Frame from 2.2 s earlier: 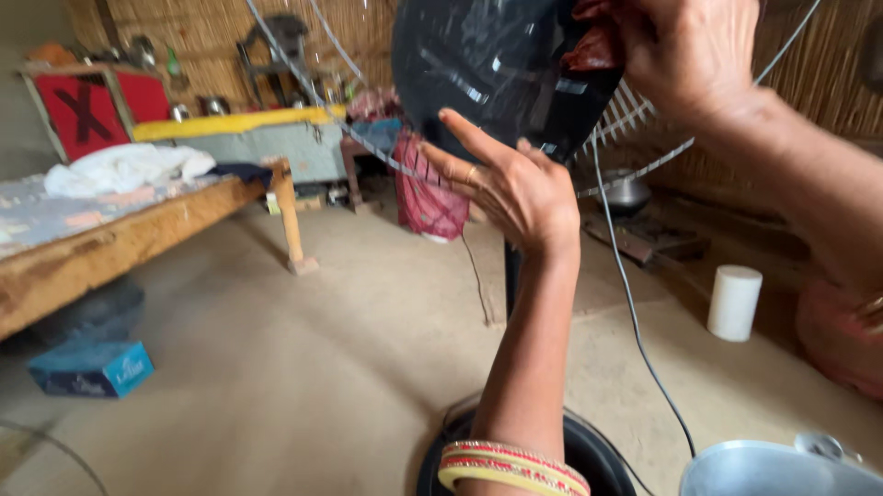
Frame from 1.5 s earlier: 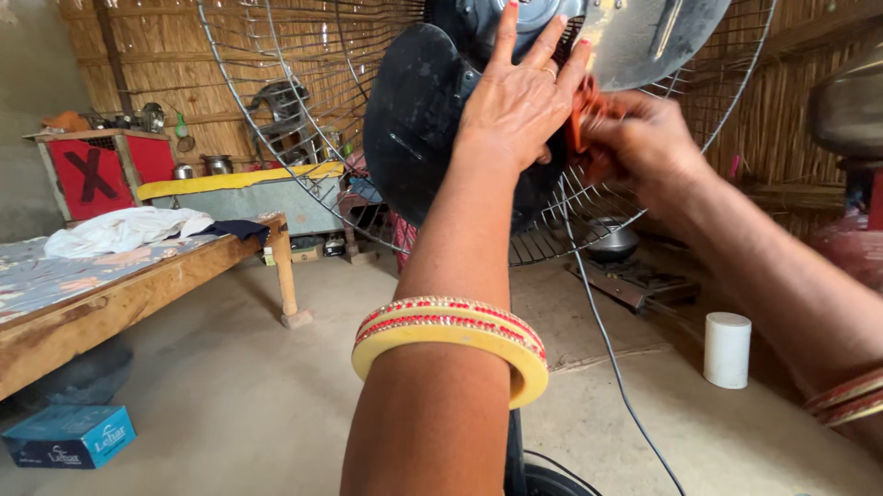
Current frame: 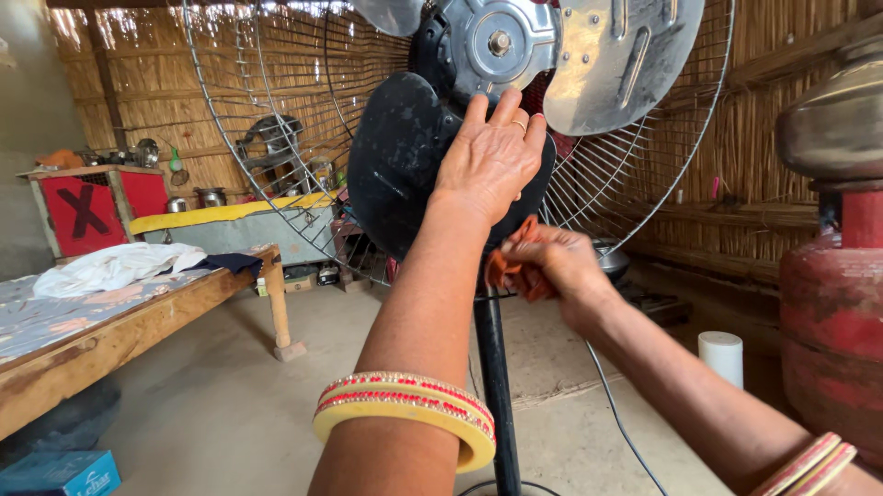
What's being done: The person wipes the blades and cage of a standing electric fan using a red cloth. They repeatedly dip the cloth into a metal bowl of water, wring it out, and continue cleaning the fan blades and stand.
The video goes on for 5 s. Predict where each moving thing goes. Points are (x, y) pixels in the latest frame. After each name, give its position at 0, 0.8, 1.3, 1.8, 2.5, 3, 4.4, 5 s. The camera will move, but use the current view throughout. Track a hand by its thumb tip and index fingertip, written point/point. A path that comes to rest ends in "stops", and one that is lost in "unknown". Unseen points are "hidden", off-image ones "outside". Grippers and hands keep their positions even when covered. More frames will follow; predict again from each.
red cloth: (519, 267) (525, 257) (541, 228) (507, 260) (531, 196) (534, 203) (499, 122) (516, 150)
three-blade metal fan rotor: (498, 44) (491, 46) (467, 44) (473, 48) (474, 48) (463, 37) (472, 24) (473, 59)
left hand: (510, 182)/(525, 128) (517, 153)/(533, 109) (530, 187)/(538, 177) (514, 175)/(536, 148) (419, 154)/(437, 135) (445, 172)/(463, 108) (455, 155)/(466, 128) (478, 148)/(474, 130)
right hand: (512, 247)/(513, 246) (517, 238)/(516, 238) (526, 201)/(528, 207) (500, 243)/(501, 247) (531, 192)/(534, 172) (545, 200)/(552, 167) (500, 135)/(488, 104) (541, 181)/(514, 148)

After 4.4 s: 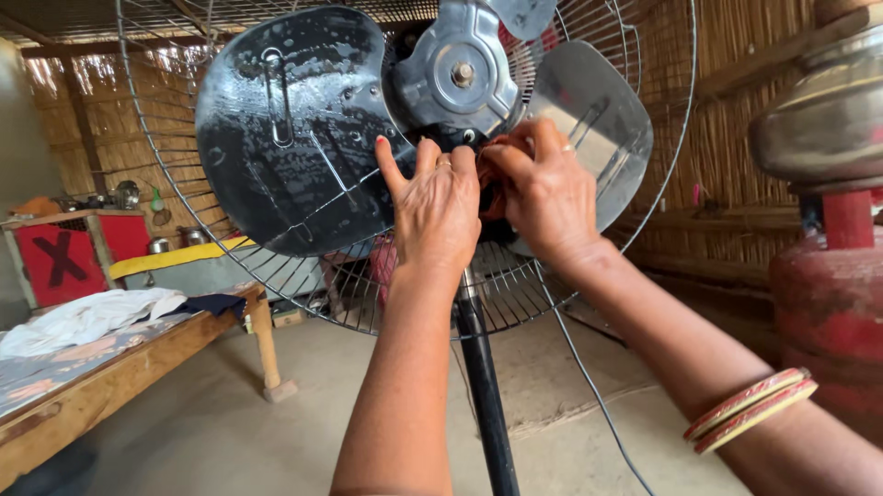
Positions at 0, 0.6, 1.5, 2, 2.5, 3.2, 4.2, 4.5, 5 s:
red cloth: (497, 168) (516, 193) (531, 171) (528, 166) (525, 161) (542, 124) (508, 269) (577, 236) (613, 196)
three-blade metal fan rotor: (462, 73) (464, 106) (464, 138) (466, 136) (461, 132) (460, 128) (462, 140) (460, 139) (451, 131)
left hand: (453, 200)/(462, 173) (476, 192)/(470, 174) (481, 190)/(475, 172) (484, 193)/(476, 174) (486, 188)/(480, 170) (472, 183)/(473, 169) (455, 196)/(465, 173) (454, 201)/(465, 173) (455, 216)/(458, 166)
right hand: (498, 180)/(484, 151) (543, 222)/(513, 191) (547, 189)/(531, 164) (513, 248)/(495, 220) (539, 180)/(525, 153) (568, 138)/(557, 125) (525, 293)/(507, 261) (588, 266)/(566, 234) (616, 212)/(611, 194)

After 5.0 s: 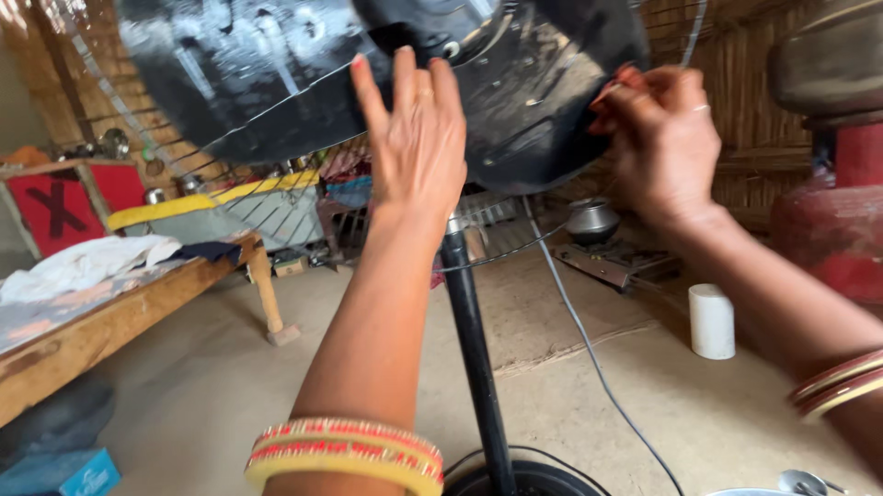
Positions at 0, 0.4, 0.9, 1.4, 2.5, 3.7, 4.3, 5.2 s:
red cloth: (613, 102) (533, 164) (520, 187) (539, 136) (574, 143) (552, 36) (586, 175) (524, 242)
three-blade metal fan rotor: (428, 21) outside outside (417, 18) (408, 10) (405, 52) (430, 102) (415, 23)
left hand: (435, 129)/(437, 66) (475, 181)/(490, 113) (480, 203)/(499, 140) (483, 206)/(497, 148) (475, 208)/(486, 152) (482, 205)/(493, 153) (472, 209)/(487, 155) (460, 214)/(474, 161)
right hand: (615, 122)/(610, 99) (535, 184)/(531, 156) (521, 212)/(516, 181) (554, 160)/(550, 111) (562, 145)/(577, 128) (566, 51)/(574, 36) (576, 183)/(593, 163) (532, 248)/(521, 245)

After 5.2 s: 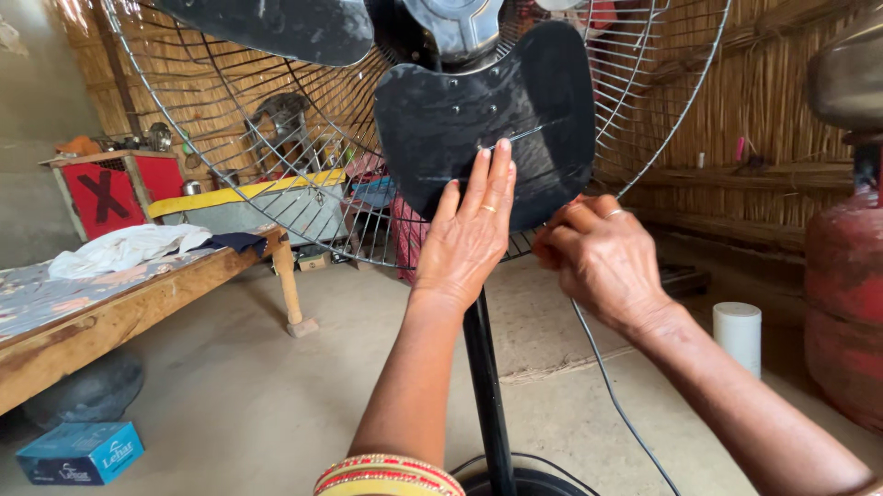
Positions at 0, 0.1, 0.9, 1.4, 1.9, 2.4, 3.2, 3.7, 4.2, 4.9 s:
red cloth: (550, 242) (582, 207) (546, 252) (591, 198) (575, 218) (564, 198) (482, 236) (489, 234) (508, 249) (504, 250)
three-blade metal fan rotor: (455, 19) (457, 16) (458, 18) (453, 77) stops
left hand: (488, 212)/(506, 160) (487, 213)/(505, 161) (480, 252)/(485, 230) (465, 271)/(463, 228) (459, 273)/(459, 222) (473, 243)/(449, 207) (457, 199)/(462, 222) (457, 198)/(465, 220) (448, 197)/(460, 213) (449, 204)/(456, 220)
right hand: (558, 249)/(548, 246) (572, 237)/(564, 234) (558, 261)/(543, 240) (569, 244)/(555, 218) (581, 236)/(569, 216) (590, 211)/(582, 181) (492, 261)/(473, 241) (502, 256)/(488, 244) (509, 262)/(507, 242) (508, 257)/(491, 246)

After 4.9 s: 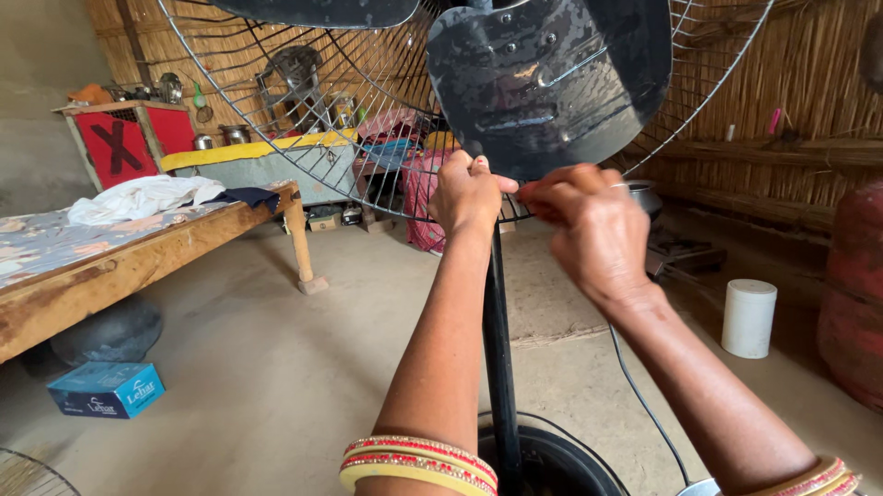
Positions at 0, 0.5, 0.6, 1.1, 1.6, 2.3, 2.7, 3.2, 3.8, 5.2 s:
red cloth: (542, 201) (542, 192) (519, 205) (562, 192) (519, 192) (643, 154) (627, 167) (636, 154) (642, 141) (620, 147)
three-blade metal fan rotor: (490, 14) (490, 14) (490, 14) (490, 14) (490, 14) (490, 14) (490, 14) (490, 14) (490, 14) outside
left hand: (481, 153)/(487, 172) (484, 166)/(491, 175) (485, 164)/(491, 176) (483, 165)/(492, 178) (485, 167)/(494, 177) (480, 159)/(487, 169) (520, 200)/(462, 156) (590, 243)/(592, 180) (598, 232)/(597, 168) (528, 150)/(484, 114)
right hand: (546, 209)/(529, 197) (546, 200)/(530, 187) (533, 214)/(513, 201) (564, 197)/(562, 185) (521, 229)/(504, 216) (665, 161)/(654, 150) (640, 188)/(624, 170) (645, 186)/(637, 163) (639, 187)/(622, 160) (635, 170)/(623, 146)

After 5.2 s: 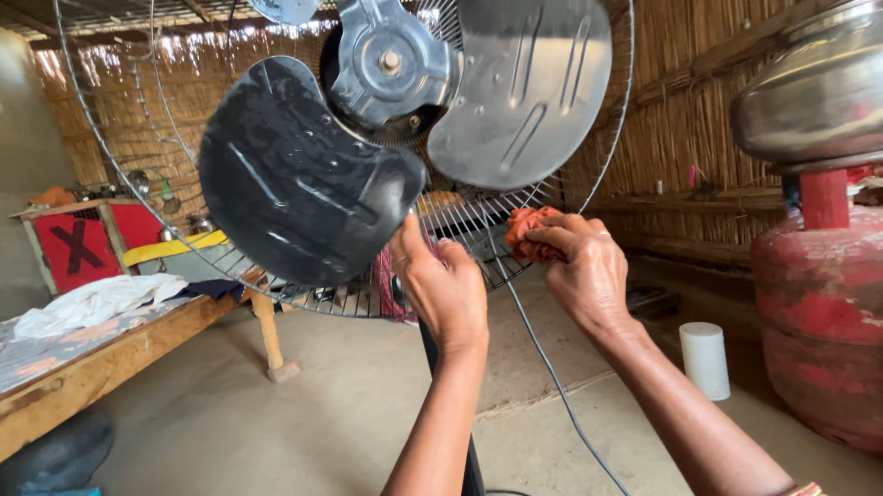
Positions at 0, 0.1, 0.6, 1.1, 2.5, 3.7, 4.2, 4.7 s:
red cloth: (530, 233) (527, 232) (492, 231) (474, 192) (445, 180) (462, 171) (481, 200) (446, 172)
three-blade metal fan rotor: (390, 62) (392, 62) (391, 53) (380, 60) (400, 94) (408, 81) (390, 87) (394, 80)
left hand: (448, 244)/(405, 216) (441, 245)/(395, 217) (436, 212)/(421, 200) (433, 217)/(431, 204) (473, 212)/(471, 198) (464, 231)/(462, 222) (438, 237)/(440, 230) (456, 233)/(452, 237)
right hand: (546, 252)/(532, 232) (538, 250)/(526, 229) (514, 246)/(494, 216) (480, 226)/(476, 186) (465, 197)/(439, 157) (481, 181)/(463, 151) (491, 207)/(468, 181) (457, 223)/(435, 183)

